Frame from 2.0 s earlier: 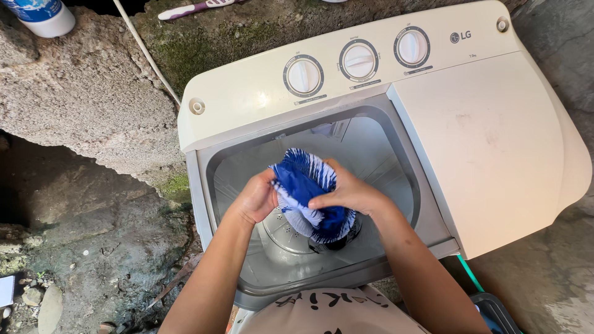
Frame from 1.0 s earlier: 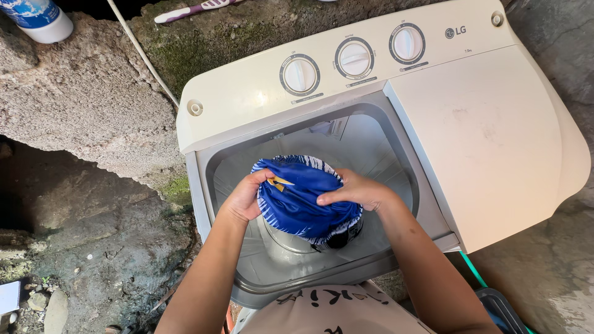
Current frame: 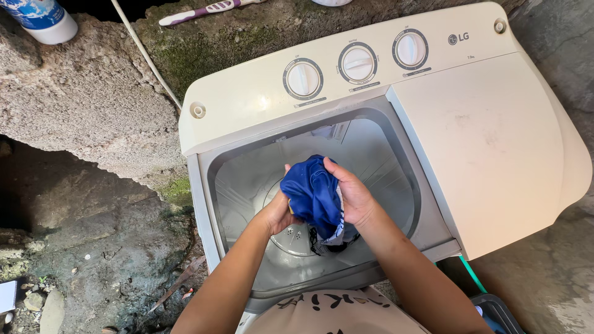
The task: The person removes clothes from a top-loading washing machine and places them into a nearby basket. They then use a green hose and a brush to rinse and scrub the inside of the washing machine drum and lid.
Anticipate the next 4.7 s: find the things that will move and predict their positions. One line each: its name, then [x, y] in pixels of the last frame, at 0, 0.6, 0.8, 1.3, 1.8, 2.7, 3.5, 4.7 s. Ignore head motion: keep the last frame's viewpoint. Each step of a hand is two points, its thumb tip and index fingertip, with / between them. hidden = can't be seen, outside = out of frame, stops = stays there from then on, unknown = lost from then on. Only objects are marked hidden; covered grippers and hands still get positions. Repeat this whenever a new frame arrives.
blue shorts with yellow and white print: [314, 197] [308, 173] [318, 177] [311, 197] [288, 180] [301, 197] [311, 188] [306, 168]
left hand: [285, 170]/[311, 183] [216, 144]/[205, 145] [225, 162]/[218, 157] [307, 177]/[315, 172] [273, 141]/[290, 141] [280, 166]/[280, 170] [288, 173]/[295, 181] [286, 160]/[301, 154]
right hand: [328, 159]/[307, 169] [386, 147]/[376, 151] [384, 143]/[373, 148] [312, 197]/[308, 164] [302, 191]/[303, 187] [324, 194]/[318, 186] [320, 159]/[311, 167] [352, 146]/[332, 145]

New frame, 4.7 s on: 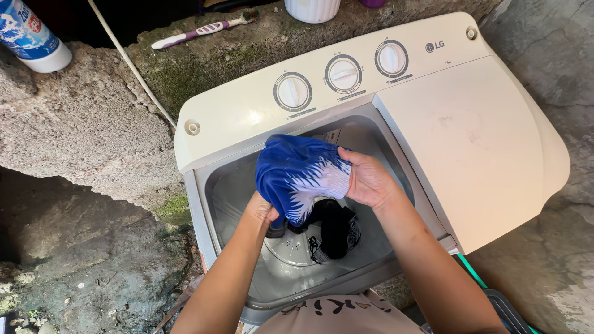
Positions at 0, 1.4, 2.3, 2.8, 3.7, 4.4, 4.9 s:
blue shorts with yellow and white print: [299, 174] [494, 311] outside outside outside outside hidden
black shorts with white print and lining: [332, 227] [332, 227] [332, 227] [332, 227] [316, 229] [313, 191] [289, 159]
left hand: [280, 167]/[293, 160] [539, 311]/[548, 309] [517, 297]/[509, 289] [340, 175]/[339, 177] [300, 224]/[290, 224] [319, 173]/[299, 159] [219, 112]/[188, 119]
right hand: [342, 148]/[323, 149] outside/[542, 309] [538, 313]/[525, 300] [370, 188]/[365, 178] [350, 162]/[344, 156] [342, 210]/[325, 168] [328, 130]/[313, 136]

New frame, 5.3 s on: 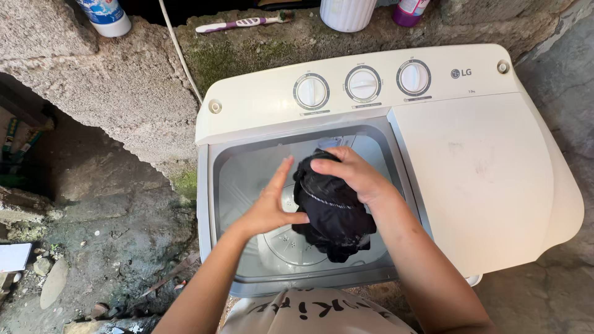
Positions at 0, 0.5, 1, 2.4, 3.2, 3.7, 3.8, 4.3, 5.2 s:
black shorts with white print and lining: [331, 206] [290, 196] [290, 194] [301, 196] [305, 191] [307, 169] [302, 166] [306, 181] [303, 159]
left hand: [305, 217]/[293, 165] [281, 158]/[288, 165] [282, 178]/[274, 166] [302, 212]/[296, 181] [283, 170]/[294, 177] [294, 147]/[316, 151] [283, 144]/[309, 145] [287, 187]/[272, 190] [280, 163]/[294, 156]
right hand: [317, 163]/[311, 168] [312, 199]/[316, 184] [335, 161]/[321, 161] [309, 190]/[311, 171] [347, 176]/[350, 165] [293, 211]/[289, 204] [283, 206]/[282, 204] [328, 168]/[329, 176] [317, 176]/[319, 156]

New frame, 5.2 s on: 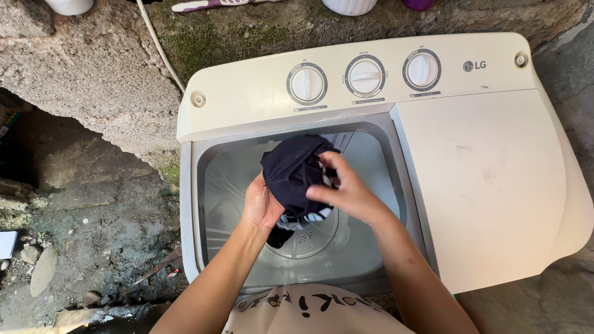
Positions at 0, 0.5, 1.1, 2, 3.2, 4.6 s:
black shorts with white print and lining: [297, 181] [296, 209] [284, 183] [299, 196] [312, 188] [299, 198]
left hand: [273, 167]/[288, 159] [238, 143]/[252, 142] [270, 137]/[279, 147] [257, 177]/[257, 169] [299, 192]/[292, 195] [284, 189]/[275, 185]
right hand: [314, 185]/[316, 160] [353, 245]/[337, 225] [296, 182]/[296, 169] [334, 171]/[333, 160] [339, 162]/[343, 151] [311, 184]/[316, 178]

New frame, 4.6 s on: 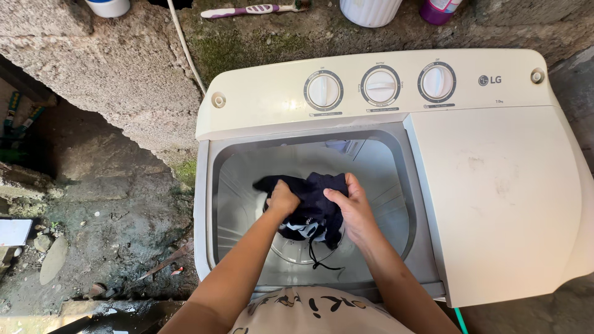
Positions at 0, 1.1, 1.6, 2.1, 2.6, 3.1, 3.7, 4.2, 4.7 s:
black shorts with white print and lining: [311, 206] [330, 197] [337, 186] [317, 200] [318, 200] [336, 197] [318, 209] [326, 187] [319, 196]
left hand: [296, 196]/[287, 191] [303, 208]/[303, 198] [301, 186]/[303, 174] [305, 220]/[303, 204] [298, 239]/[274, 210] [322, 221]/[313, 205] [303, 227]/[295, 220] [247, 162]/[235, 157] [247, 155]/[248, 157]
right hand: [326, 192]/[331, 186] [362, 177]/[369, 173] [362, 168]/[369, 161] [341, 184]/[345, 174] [348, 178]/[354, 172] [355, 175]/[359, 168] [336, 184]/[341, 180] [381, 171]/[386, 171] [378, 174]/[382, 172]

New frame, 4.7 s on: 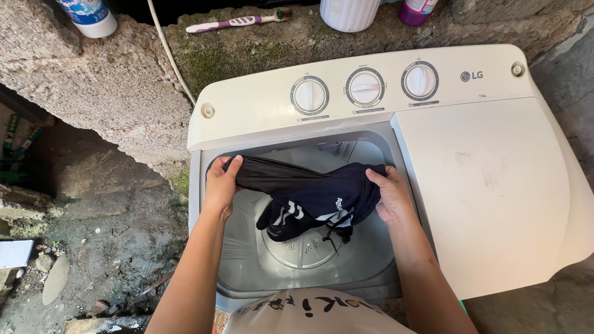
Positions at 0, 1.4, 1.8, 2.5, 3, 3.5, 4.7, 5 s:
black shorts with white print and lining: [311, 195] [327, 185] [286, 202] [320, 208] [298, 202] [317, 205] [319, 205] [303, 195]
left hand: [239, 158]/[240, 160] [325, 145]/[334, 143] [232, 138]/[244, 140] [304, 173]/[313, 175] [276, 171]/[265, 159] [313, 205]/[317, 206] [293, 166]/[324, 171] [249, 164]/[255, 166]
right hand: [368, 171]/[373, 168] [312, 205]/[311, 204] [344, 165]/[329, 163] [355, 182]/[348, 172] [335, 172]/[327, 168] [327, 180]/[312, 171] [348, 176]/[336, 169] [360, 181]/[353, 174]

